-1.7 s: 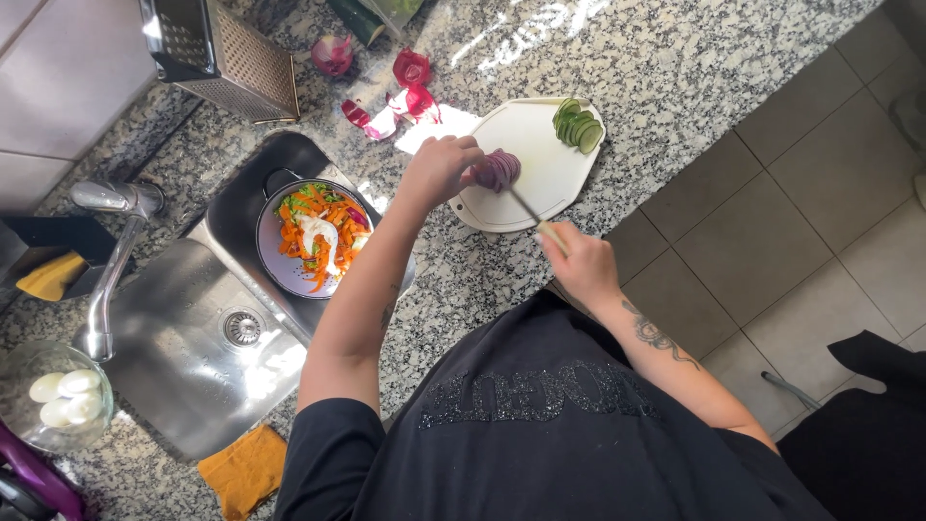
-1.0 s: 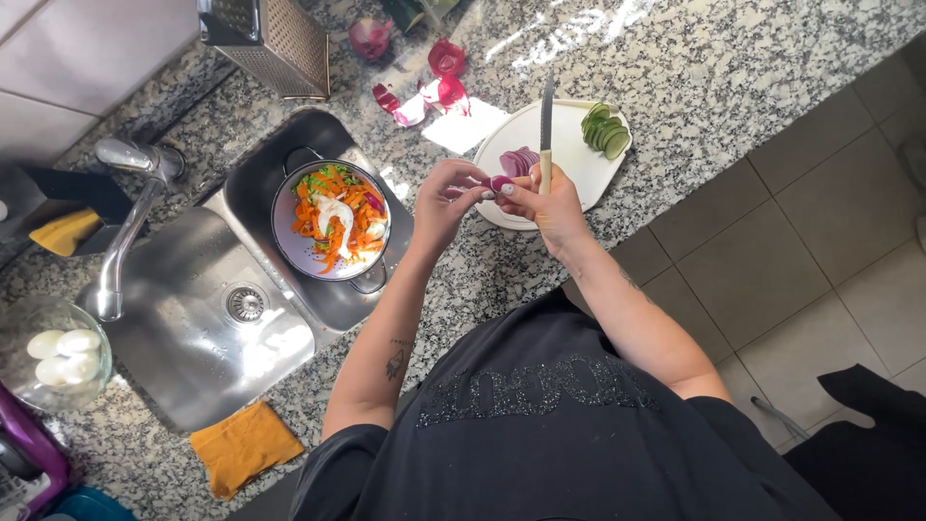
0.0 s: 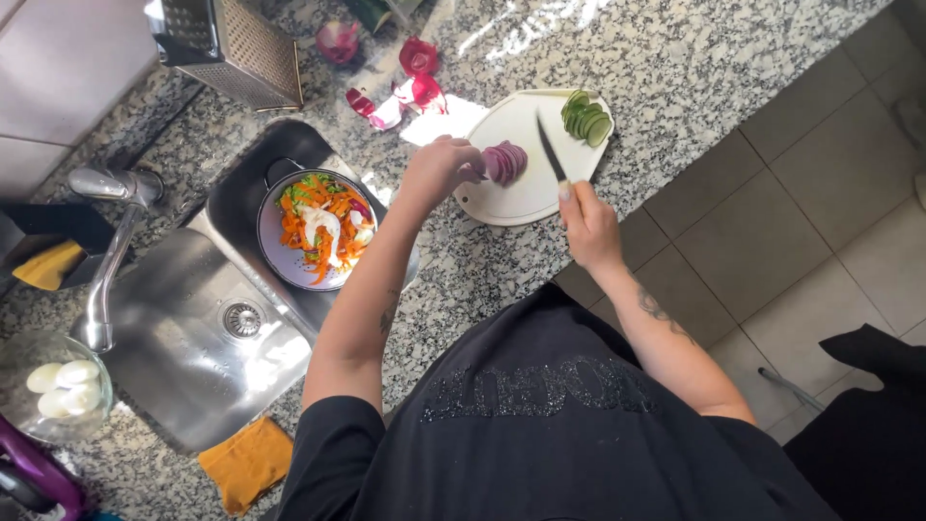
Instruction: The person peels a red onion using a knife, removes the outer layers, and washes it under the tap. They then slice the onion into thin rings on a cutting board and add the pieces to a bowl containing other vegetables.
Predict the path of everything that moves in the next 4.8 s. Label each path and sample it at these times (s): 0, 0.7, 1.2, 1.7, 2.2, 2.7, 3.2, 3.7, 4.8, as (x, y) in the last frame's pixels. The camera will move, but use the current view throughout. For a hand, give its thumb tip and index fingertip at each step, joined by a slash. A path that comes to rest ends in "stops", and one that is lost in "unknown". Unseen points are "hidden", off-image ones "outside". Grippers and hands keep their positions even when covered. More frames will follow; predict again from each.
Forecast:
knife with cream handle: (561, 178) (518, 198) (509, 190) (505, 189) (503, 194) (514, 200) (510, 193) (530, 170) (553, 152)
left hand: (478, 179)/(482, 173) (480, 180)/(486, 170) (480, 173)/(487, 169) (477, 174)/(486, 168) (478, 175)/(485, 172) (484, 180)/(489, 173) (476, 179)/(479, 155) (477, 185)/(478, 166) (484, 183)/(489, 148)
right hand: (562, 189)/(565, 214) (536, 221)/(514, 194) (526, 210)/(504, 184) (519, 208)/(499, 184) (516, 213)/(499, 195) (537, 227)/(514, 204) (513, 206)/(514, 191) (506, 198)/(525, 196) (536, 181)/(542, 177)

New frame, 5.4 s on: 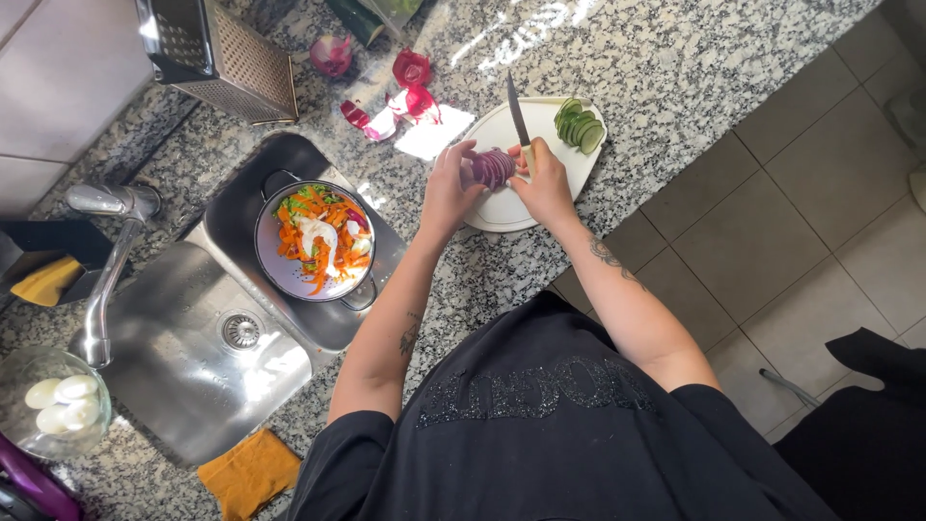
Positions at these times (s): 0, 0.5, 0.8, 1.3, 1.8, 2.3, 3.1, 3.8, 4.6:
knife with cream handle: (525, 143) (531, 143) (538, 144) (531, 132) (535, 130) (519, 129) (530, 125) (528, 125) (534, 177)
small red onion end piece: (467, 174) (457, 174) (425, 178) (331, 216) stops
left hand: (484, 189)/(473, 140) (473, 184)/(463, 148) (430, 189)/(411, 164) (487, 191)/(467, 136) (491, 190)/(494, 155) (492, 186)/(493, 145) (495, 186)/(496, 152) (495, 189)/(486, 132) (482, 181)/(491, 165)
right hand: (510, 183)/(526, 169) (514, 179)/(531, 169) (522, 177)/(538, 170) (521, 169)/(529, 161) (521, 163)/(530, 153) (513, 163)/(519, 155) (516, 158)/(526, 153) (515, 157)/(526, 153) (507, 173)/(532, 194)

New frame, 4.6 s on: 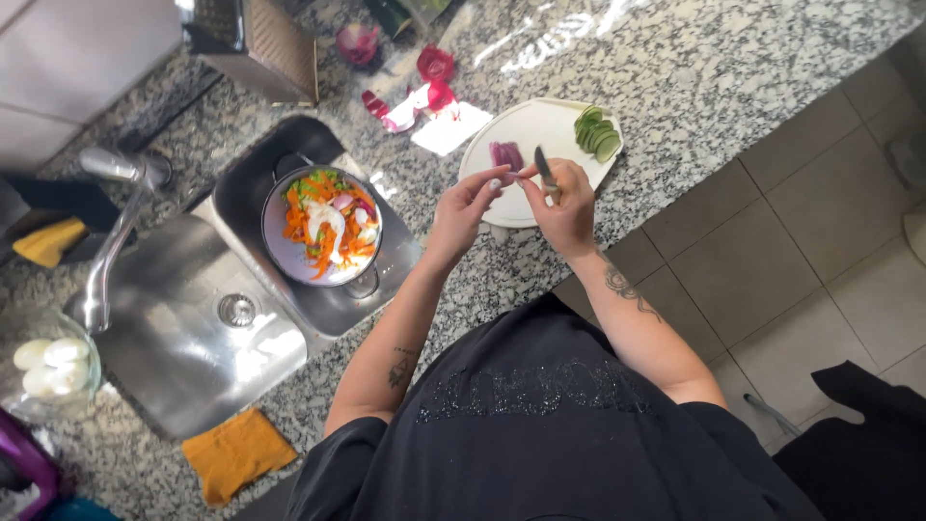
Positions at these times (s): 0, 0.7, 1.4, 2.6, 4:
knife with cream handle: (550, 181) (559, 184) (550, 197) (563, 200) (595, 120)
red onion peels: (420, 95) (420, 95) (420, 95) (326, 213) (338, 257)
left hand: (498, 180)/(508, 166) (457, 210)/(451, 192) (461, 243)/(464, 237) (351, 189)/(345, 187) (298, 260)/(289, 234)
right hand: (523, 175)/(547, 198) (534, 205)/(553, 208) (531, 209)/(552, 222) (567, 207)/(567, 226) (558, 150)/(576, 148)

